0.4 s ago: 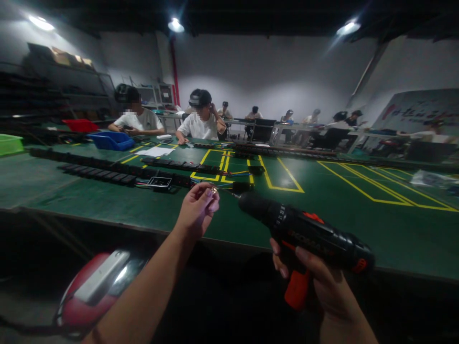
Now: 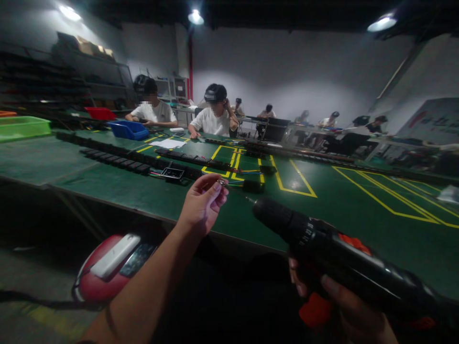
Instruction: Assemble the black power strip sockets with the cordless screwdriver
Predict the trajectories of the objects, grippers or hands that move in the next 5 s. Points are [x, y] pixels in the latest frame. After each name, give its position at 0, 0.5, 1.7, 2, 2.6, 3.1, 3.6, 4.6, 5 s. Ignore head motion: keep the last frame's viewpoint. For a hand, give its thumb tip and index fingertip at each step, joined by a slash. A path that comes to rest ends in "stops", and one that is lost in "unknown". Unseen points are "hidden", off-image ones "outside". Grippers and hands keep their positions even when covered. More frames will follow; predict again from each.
black and orange cordless screwdriver: [343, 263] [335, 259] [331, 256] [328, 253] [326, 251] [326, 251] [325, 251] [324, 251] [332, 253]
small metal screw: [221, 183] [228, 185] [230, 185] [230, 185] [230, 186] [231, 187] [231, 187] [237, 186] [248, 187]
left hand: [224, 183]/[216, 177] [228, 182]/[222, 178] [231, 181]/[228, 181] [232, 181]/[227, 182] [232, 181]/[227, 181] [231, 182]/[227, 182] [233, 184]/[228, 183] [232, 184]/[233, 176] [225, 175]/[233, 175]
right hand: [317, 272]/[301, 241] [309, 260]/[297, 235] [311, 258]/[296, 240] [312, 255]/[293, 248] [311, 253]/[294, 244] [309, 253]/[293, 244] [309, 253]/[294, 246] [305, 252]/[294, 234] [312, 251]/[303, 234]

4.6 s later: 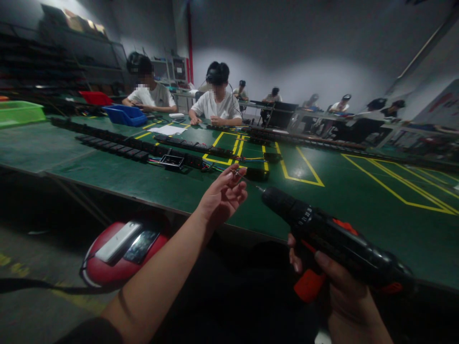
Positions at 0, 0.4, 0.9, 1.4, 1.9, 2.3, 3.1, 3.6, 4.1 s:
black and orange cordless screwdriver: [337, 247] [347, 250] [341, 228] [292, 205] [275, 197] [273, 196] [268, 192] stops
small metal screw: [239, 174] [251, 175] [257, 174] [261, 173] [252, 171] [251, 171] hidden hidden hidden
left hand: [234, 171]/[235, 163] [226, 162]/[235, 162] [249, 181]/[252, 164] [250, 180]/[250, 167] stops
right hand: [314, 247]/[302, 226] [322, 247]/[312, 226] [315, 231]/[328, 200] [283, 213]/[286, 185] [273, 205]/[271, 180] [273, 205]/[268, 179] [271, 202]/[264, 176] [270, 201]/[263, 175] [266, 199]/[263, 175]

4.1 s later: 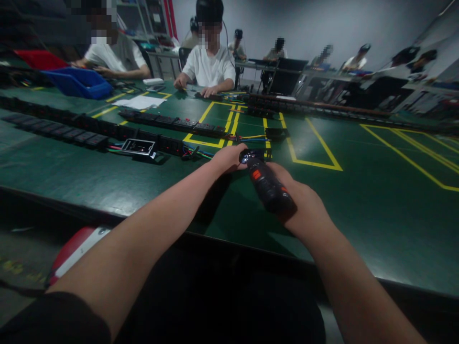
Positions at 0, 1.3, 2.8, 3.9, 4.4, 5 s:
black and orange cordless screwdriver: [270, 186] [291, 174] [289, 173] [271, 179] [288, 169] [283, 170]
right hand: [270, 199]/[266, 164] [265, 174]/[271, 172] [263, 173]/[268, 177] [261, 190]/[262, 169] [264, 172]/[269, 172] [258, 171]/[263, 176]

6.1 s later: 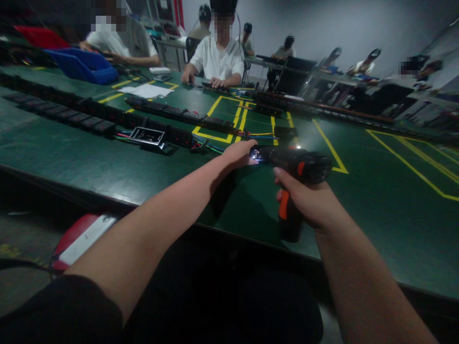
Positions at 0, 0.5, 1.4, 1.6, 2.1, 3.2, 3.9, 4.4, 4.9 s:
black and orange cordless screwdriver: [297, 168] [294, 169] [296, 170] [297, 170] [297, 169] [289, 173] [275, 187] [273, 185] [270, 189]
right hand: [271, 168]/[277, 178] [266, 174]/[275, 181] [269, 172]/[276, 179] [270, 171]/[275, 178] [270, 172]/[276, 180] [265, 179]/[272, 166] [272, 201]/[269, 163] stops

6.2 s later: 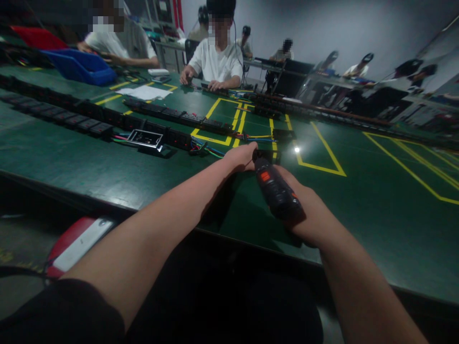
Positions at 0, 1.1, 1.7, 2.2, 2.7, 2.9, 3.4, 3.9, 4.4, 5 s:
black and orange cordless screwdriver: [277, 190] [302, 180] [306, 179] [308, 177] [304, 177] [305, 177] [305, 176] [304, 175] [303, 158] [294, 165]
right hand: [273, 204]/[269, 167] [273, 193]/[279, 195] [280, 188]/[278, 188] [283, 186]/[281, 188] [277, 189]/[281, 192] [278, 188]/[281, 192] [277, 188]/[282, 191] [276, 184]/[276, 187] [271, 169]/[276, 170] [266, 179]/[270, 179]

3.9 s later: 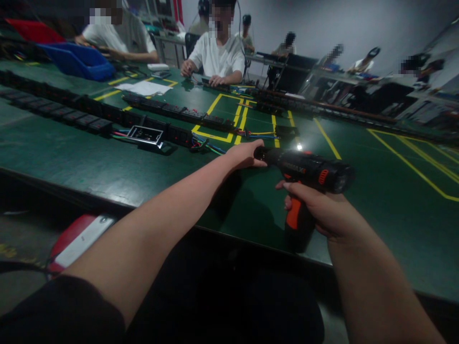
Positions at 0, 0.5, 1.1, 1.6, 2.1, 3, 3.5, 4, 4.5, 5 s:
black and orange cordless screwdriver: [308, 173] [307, 155] [299, 162] [300, 163] [295, 171] [303, 167] [300, 171] [352, 188] [375, 200] [394, 190]
left hand: [265, 166]/[263, 152] [265, 165]/[263, 152] [265, 165]/[264, 152] [265, 165]/[264, 152] [265, 165]/[264, 152] [266, 165]/[263, 151] [265, 165]/[263, 151] [265, 160]/[264, 140] [263, 161]/[260, 144] [257, 166]/[258, 149]
right hand: [280, 182]/[279, 185] [274, 166]/[279, 168] [268, 177]/[273, 177] [270, 178]/[274, 179] [265, 187]/[273, 187] [273, 179]/[275, 174] [269, 178]/[274, 176] [306, 187]/[312, 176] [330, 197]/[337, 187] [363, 181]/[355, 171]

